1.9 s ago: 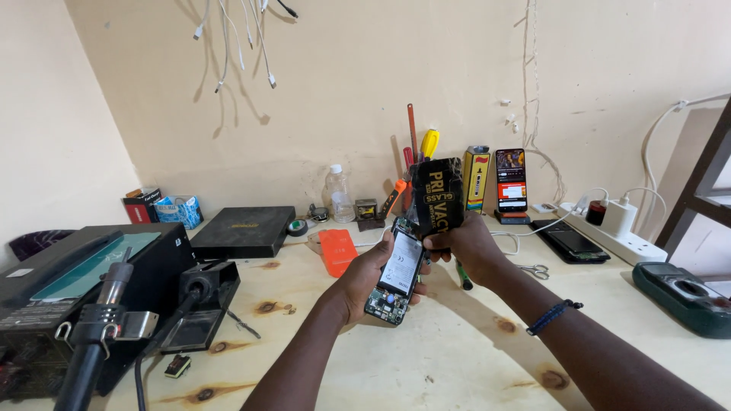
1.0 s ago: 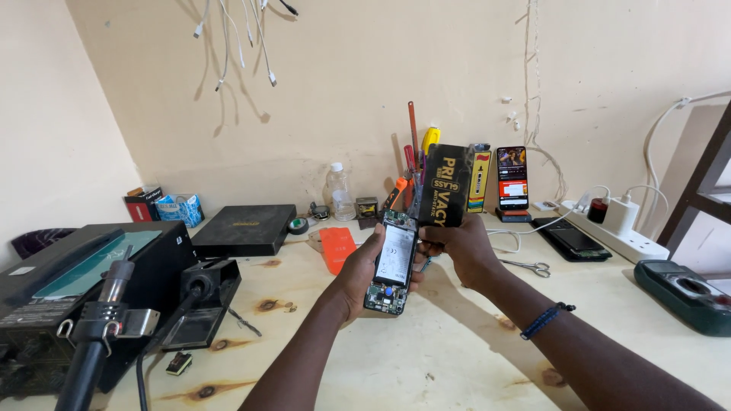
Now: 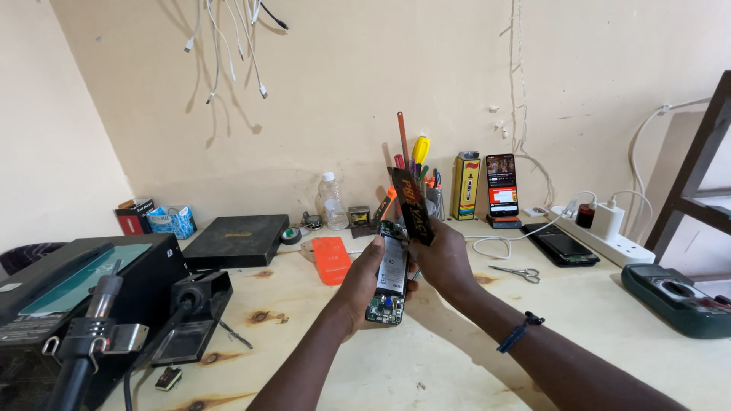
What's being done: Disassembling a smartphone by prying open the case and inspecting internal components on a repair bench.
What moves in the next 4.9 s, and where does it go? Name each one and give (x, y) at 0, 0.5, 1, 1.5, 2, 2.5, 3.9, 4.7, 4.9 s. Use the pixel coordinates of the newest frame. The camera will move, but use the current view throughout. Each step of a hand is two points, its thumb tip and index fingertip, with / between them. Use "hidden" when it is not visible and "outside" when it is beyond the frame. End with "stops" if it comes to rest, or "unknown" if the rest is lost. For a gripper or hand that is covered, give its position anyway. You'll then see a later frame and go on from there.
opened smartphone with exposed battery: (391, 273) (389, 274) (391, 277) (383, 273) (382, 274) (380, 275) (360, 255) (353, 252) (351, 253)
cracked black screen panel with PRIVACY lettering: (411, 205) (431, 200) (428, 202) (438, 191) (436, 192) (423, 210) (378, 216) (422, 212) (420, 213)
left hand: (382, 236)/(407, 249) (381, 236)/(402, 249) (381, 237)/(404, 254) (372, 231)/(407, 257) (372, 236)/(405, 255) (371, 234)/(406, 258) (391, 262)/(374, 244) (390, 249)/(372, 235) (388, 252)/(372, 236)
right hand: (413, 245)/(412, 241) (409, 243)/(411, 235) (417, 249)/(415, 238) (415, 238)/(416, 229) (410, 241)/(410, 231) (410, 240)/(409, 241) (386, 264)/(397, 235) (407, 232)/(404, 237) (402, 238)/(403, 235)

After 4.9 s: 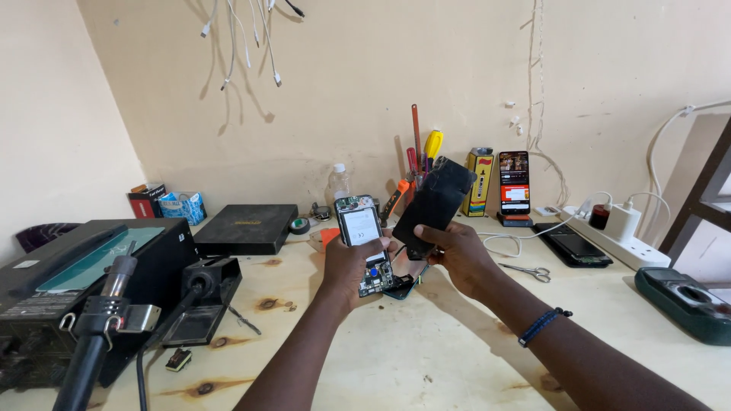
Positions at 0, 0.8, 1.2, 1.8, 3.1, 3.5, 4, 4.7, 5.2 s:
opened smartphone with exposed battery: (363, 243) (388, 268) (389, 269) (390, 272) (373, 242) (372, 234) (372, 229) (376, 239) (376, 246)
cracked black screen panel with PRIVACY lettering: (434, 205) (440, 192) (429, 200) (424, 212) (432, 172) (432, 168) (430, 168) (408, 173) (407, 174)
left hand: (400, 244)/(385, 227) (409, 248)/(414, 253) (409, 250)/(414, 256) (416, 250)/(418, 258) (385, 222)/(390, 214) (400, 224)/(389, 204) (397, 228)/(388, 209) (400, 233)/(394, 217) (411, 240)/(404, 225)
right hand: (415, 230)/(416, 228) (425, 227)/(427, 223) (422, 230)/(427, 226) (417, 235)/(412, 227) (405, 209)/(406, 202) (399, 205)/(403, 198) (397, 204)/(400, 195) (392, 207)/(394, 207) (398, 210)/(395, 209)

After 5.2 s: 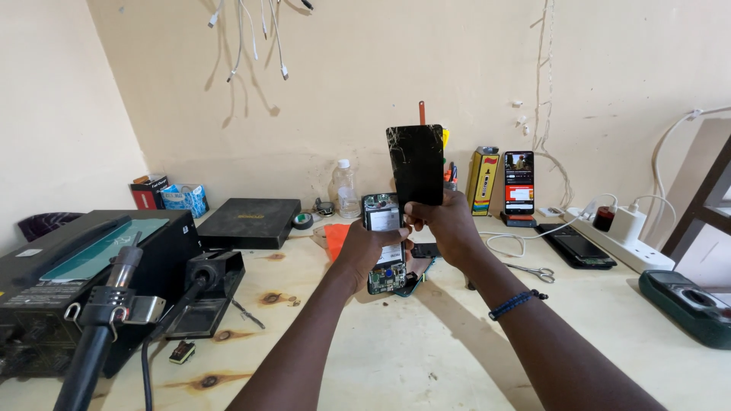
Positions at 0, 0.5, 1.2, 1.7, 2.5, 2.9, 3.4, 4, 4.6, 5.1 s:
opened smartphone with exposed battery: (384, 242) (387, 248) (359, 232) (367, 250) (395, 238) (382, 246) (342, 241) (349, 245) (361, 241) (364, 238)
cracked black screen panel with PRIVACY lettering: (417, 170) (415, 166) (482, 183) (495, 250) (470, 249) stops
left hand: (420, 236)/(412, 222) (414, 243)/(410, 228) (363, 201)/(376, 204) (359, 211)/(384, 232) (330, 184)/(400, 227) (381, 212)/(403, 232) (333, 215)/(352, 225) (342, 214)/(361, 226) (337, 207)/(368, 223) (328, 208)/(375, 216)
right hand: (407, 207)/(403, 205) (414, 211)/(406, 205) (477, 207)/(476, 205) (490, 252)/(523, 258) (421, 273)/(407, 226) (399, 253)/(391, 244) (466, 188)/(465, 185) (469, 126)/(469, 128) (420, 268)/(407, 253) (399, 276)/(386, 270)

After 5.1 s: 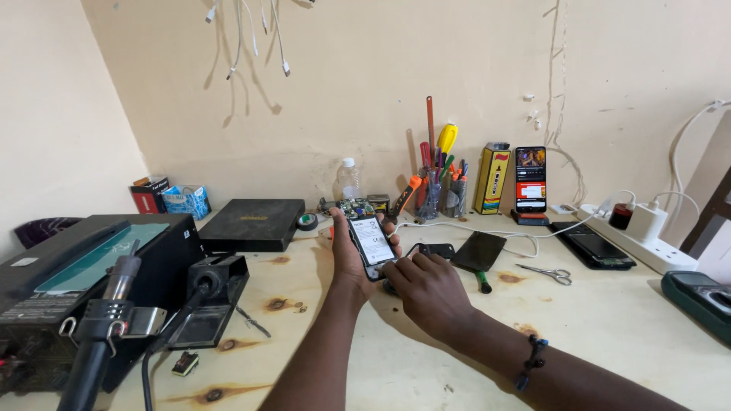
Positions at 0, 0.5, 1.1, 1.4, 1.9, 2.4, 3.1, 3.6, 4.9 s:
left hand: (331, 209)/(380, 218) (340, 208)/(386, 219) (334, 220)/(375, 233) (327, 226)/(372, 233) (327, 222)/(368, 235) (339, 206)/(384, 222) (333, 232)/(383, 240) (323, 243)/(372, 244) (337, 224)/(379, 238)
right hand: (406, 279)/(392, 273) (403, 284)/(394, 277) (411, 300)/(392, 278) (406, 296)/(388, 274) (402, 312)/(391, 272) (418, 277)/(387, 268) (406, 292)/(392, 280) (405, 289)/(391, 275) (407, 300)/(400, 279)

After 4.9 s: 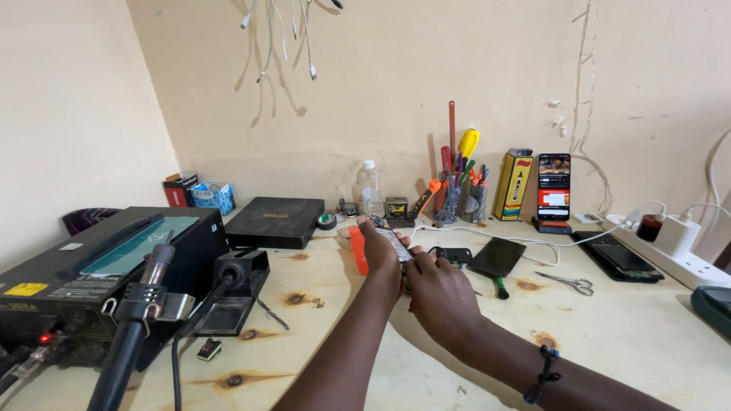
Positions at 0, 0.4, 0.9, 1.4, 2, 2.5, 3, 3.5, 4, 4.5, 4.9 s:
thin metal tweezers: (475, 292) (474, 298) (474, 286) (408, 259) hidden hidden hidden (408, 259) (458, 217) (459, 226) (456, 238)
left hand: (357, 222)/(398, 238) (351, 234)/(395, 243) (353, 214)/(394, 229) (359, 206)/(400, 214) (357, 202)/(406, 212) (359, 209)/(412, 208) (353, 212)/(407, 210) (340, 212)/(390, 212) (350, 212)/(398, 219) (343, 214)/(388, 221) (359, 211)/(413, 221)
right hand: (424, 301)/(417, 280) (427, 287)/(413, 269) (427, 292)/(410, 276) (426, 271)/(413, 262) (419, 272)/(413, 271) (428, 278)/(420, 278) (424, 281)/(417, 279) (420, 269)/(413, 266) (452, 220)/(454, 226) (434, 242)/(448, 221) (421, 248)/(428, 236)

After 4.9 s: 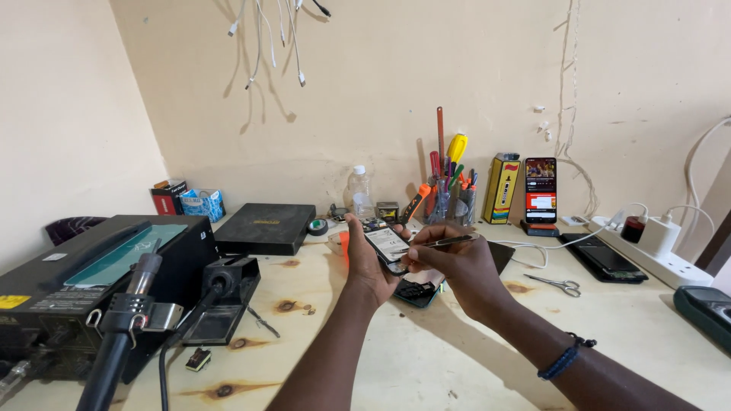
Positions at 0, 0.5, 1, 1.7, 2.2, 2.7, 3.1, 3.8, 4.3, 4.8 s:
opened smartphone with exposed battery: (385, 243) (384, 244) (391, 242) (396, 244) (395, 244) (389, 242) (382, 236) (386, 239) (383, 240) (368, 234)
thin metal tweezers: (440, 243) (430, 254) (424, 269) (425, 281) (423, 295) (426, 291) (424, 297) (423, 310) (393, 268) (412, 268)
left hand: (345, 217)/(399, 227) (344, 215)/(403, 223) (348, 216)/(413, 222) (357, 220)/(406, 229) (357, 223)/(409, 231) (347, 217)/(396, 231) (340, 209)/(388, 221) (345, 213)/(395, 222) (342, 218)/(391, 228) (321, 219)/(367, 215)
right hand: (406, 253)/(413, 241) (402, 261)/(402, 248) (399, 271)/(390, 261) (404, 275)/(395, 269) (404, 278)/(392, 269) (405, 281)/(395, 268) (403, 290)/(392, 274) (410, 296)/(390, 278) (402, 293)/(388, 275) (397, 269)/(403, 239)

